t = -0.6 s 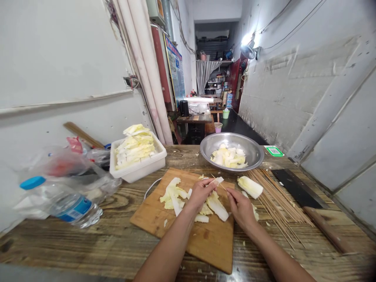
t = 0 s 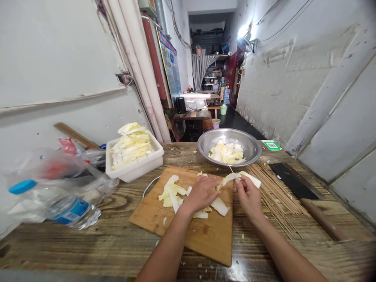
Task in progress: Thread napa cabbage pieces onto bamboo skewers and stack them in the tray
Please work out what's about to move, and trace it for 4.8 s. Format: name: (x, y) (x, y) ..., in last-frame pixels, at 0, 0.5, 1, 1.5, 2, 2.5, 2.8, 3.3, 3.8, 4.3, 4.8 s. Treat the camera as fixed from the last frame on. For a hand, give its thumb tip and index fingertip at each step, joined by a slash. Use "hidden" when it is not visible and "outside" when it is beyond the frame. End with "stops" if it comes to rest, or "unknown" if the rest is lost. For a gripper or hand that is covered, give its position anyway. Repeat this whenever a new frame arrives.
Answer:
bamboo skewer: (236, 179) (245, 172) (222, 185) (222, 183) (221, 182) (221, 184) (221, 183) (219, 195) (205, 228) (201, 225) (198, 223)
narrow napa cabbage leaf: (240, 177) (236, 173) (217, 185) (218, 184) (220, 185) (221, 186) (222, 186) (224, 193) (213, 223) (211, 219) (208, 218)
pale napa cabbage leaf: (219, 205) (223, 196) (204, 180) (206, 180) (207, 181) (212, 182) (213, 182) (210, 182) (193, 210) (188, 208) (185, 207)
left hand: (221, 193)/(224, 180) (219, 192)/(221, 191) (205, 172)/(205, 172) (207, 173)/(207, 171) (206, 174)/(206, 171) (205, 174)/(206, 171) (207, 175)/(207, 173) (199, 191)/(206, 186) (184, 229)/(190, 218) (185, 229)/(189, 219) (183, 226)/(187, 217)
right hand: (237, 181)/(234, 177) (247, 177)/(242, 174) (229, 191)/(222, 184) (230, 191)/(223, 183) (230, 192)/(223, 184) (231, 193)/(224, 185) (232, 193)/(225, 185) (237, 201)/(226, 193) (224, 243)/(213, 227) (222, 241)/(210, 225) (219, 234)/(208, 222)

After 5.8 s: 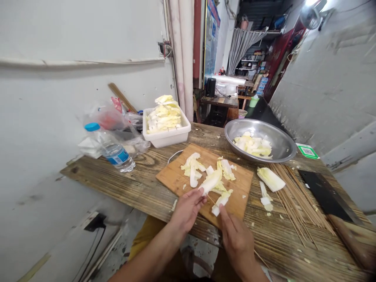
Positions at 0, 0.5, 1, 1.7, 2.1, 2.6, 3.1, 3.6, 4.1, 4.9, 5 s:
bamboo skewer: (213, 202) (212, 212) (211, 213) (212, 212) (212, 211) (212, 210) (212, 209) (212, 209) (211, 205) (261, 190) (263, 190)
narrow napa cabbage leaf: (222, 202) (219, 210) (221, 212) (222, 211) (222, 211) (222, 210) (222, 211) (222, 211) (220, 206) (255, 185) (263, 190)
pale napa cabbage leaf: (211, 182) (217, 185) (217, 183) (216, 185) (217, 185) (217, 187) (216, 187) (217, 189) (218, 189) (263, 188) (260, 181)
left hand: (204, 189)/(204, 189) (203, 189)/(203, 187) (202, 187)/(202, 185) (203, 190)/(204, 188) (204, 190)/(203, 188) (206, 191)/(204, 188) (205, 191)/(203, 189) (208, 191)/(203, 192) (209, 192)/(205, 192) (208, 192)/(210, 187) (209, 186)/(211, 181)
right hand: (227, 221)/(222, 207) (214, 219)/(208, 223) (212, 222)/(212, 227) (214, 221)/(212, 226) (214, 220)/(212, 224) (214, 220)/(212, 224) (215, 220)/(213, 223) (214, 220)/(215, 226) (213, 214)/(212, 220) (259, 203)/(253, 201) (263, 204)/(256, 202)

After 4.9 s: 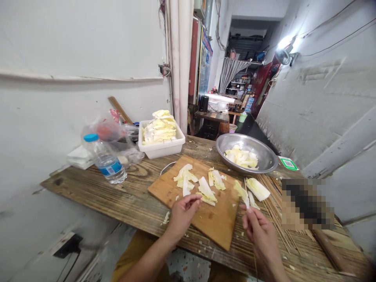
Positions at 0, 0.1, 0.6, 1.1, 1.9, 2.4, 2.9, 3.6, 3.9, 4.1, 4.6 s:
bamboo skewer: (247, 197) (249, 197) (237, 206) (230, 212) (213, 220) (212, 220) (226, 219) (244, 212) (249, 219) (236, 236) (228, 248)
narrow napa cabbage leaf: (242, 193) (249, 197) (232, 201) (237, 206) (223, 207) (218, 208) (231, 212) (236, 217) (244, 231) (237, 256) (229, 274)
pale napa cabbage leaf: (249, 195) (247, 189) (229, 195) (235, 193) (218, 199) (217, 199) (228, 204) (236, 214) (243, 227) (237, 251) (228, 267)
broad napa cabbage leaf: (206, 190) (206, 190) (206, 190) (206, 190) (206, 190) (206, 190) (206, 190) (218, 187) (196, 207) (189, 231) (192, 241)
left hand: (200, 201)/(202, 196) (201, 195)/(203, 190) (205, 181)/(205, 174) (210, 202)/(209, 195) (215, 207)/(214, 207) (213, 201)/(213, 202) (216, 204)/(216, 199) (218, 188)/(224, 188) (206, 195)/(206, 192) (205, 219)/(203, 208) (207, 229)/(207, 230)
right hand: (246, 209)/(241, 209) (249, 210)/(244, 209) (239, 216)/(232, 218) (230, 220)/(223, 223) (213, 225)/(205, 231) (212, 226)/(205, 232) (226, 222)/(220, 221) (251, 230)/(248, 220) (263, 246)/(252, 226) (253, 262)/(243, 251) (244, 266)/outside

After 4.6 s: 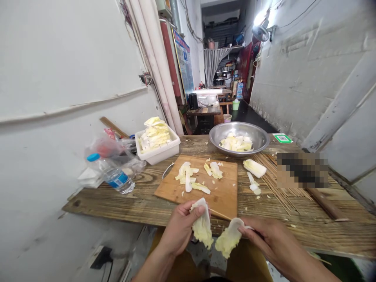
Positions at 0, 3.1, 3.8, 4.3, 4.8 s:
bamboo skewer: (227, 218) (237, 228) (234, 228) (234, 230) (241, 199)
narrow napa cabbage leaf: (230, 237) (251, 237) (245, 235) (243, 236) (241, 210)
pale napa cabbage leaf: (229, 232) (246, 236) (242, 234) (239, 235) (239, 206)
broad napa cabbage leaf: (202, 223) (229, 212) (223, 214) (226, 218) (236, 202)
left hand: (206, 207)/(208, 209) (216, 222)/(226, 218) (216, 224)/(226, 222) (221, 227)/(230, 226) (210, 214)/(214, 194)
right hand: (241, 227)/(242, 241) (275, 250)/(256, 238) (265, 247)/(247, 236) (257, 244)/(244, 237) (263, 218)/(252, 209)

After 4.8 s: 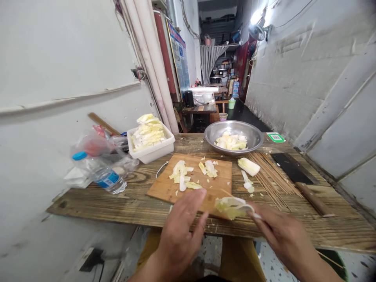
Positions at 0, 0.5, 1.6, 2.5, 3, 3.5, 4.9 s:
bamboo skewer: (235, 198) (253, 192) (245, 195) stops
narrow napa cabbage leaf: (235, 209) (247, 204) (242, 209) stops
pale napa cabbage leaf: (233, 205) (246, 200) (241, 205) hidden hidden hidden hidden
broad napa cabbage leaf: (229, 203) (243, 196) (238, 202) (235, 205) stops
white-stemmed napa cabbage piece: (211, 168) hidden hidden (188, 160) (184, 167) (186, 169) (192, 177)
left hand: (204, 214)/(208, 194) (219, 171)/(214, 166) unknown
right hand: (256, 216)/(245, 208) (268, 214)/(261, 206) (260, 215)/(253, 207) (255, 213)/(248, 207) (255, 213)/(249, 206) (258, 216)/(252, 208) (257, 216)/(251, 209)

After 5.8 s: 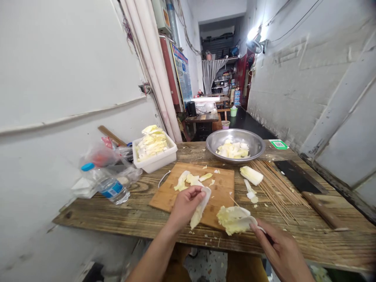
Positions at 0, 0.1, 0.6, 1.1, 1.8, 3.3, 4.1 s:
bamboo skewer: (238, 205) (235, 207) (226, 213) (225, 213) (230, 218) (240, 204) (240, 204)
narrow napa cabbage leaf: (236, 222) (233, 224) (228, 233) (231, 234) (238, 234) (227, 184) (227, 184)
broad napa cabbage leaf: (233, 216) (230, 218) (223, 227) (227, 228) (233, 230) (223, 174) (223, 174)
white-stemmed napa cabbage piece: (200, 207) (206, 213) (205, 219) (210, 227) (202, 214) (220, 204) (213, 205)
left hand: (206, 193)/(205, 191) (210, 198)/(210, 198) (211, 201)/(211, 202) (214, 206)/(214, 205) (195, 214)/(205, 207) (217, 201)/(222, 197) (205, 207)/(209, 202)
right hand: (255, 229)/(247, 220) (252, 230)/(243, 221) (246, 235)/(235, 226) (245, 235)/(235, 228) (261, 249)/(247, 232) (261, 192)/(261, 190) unknown

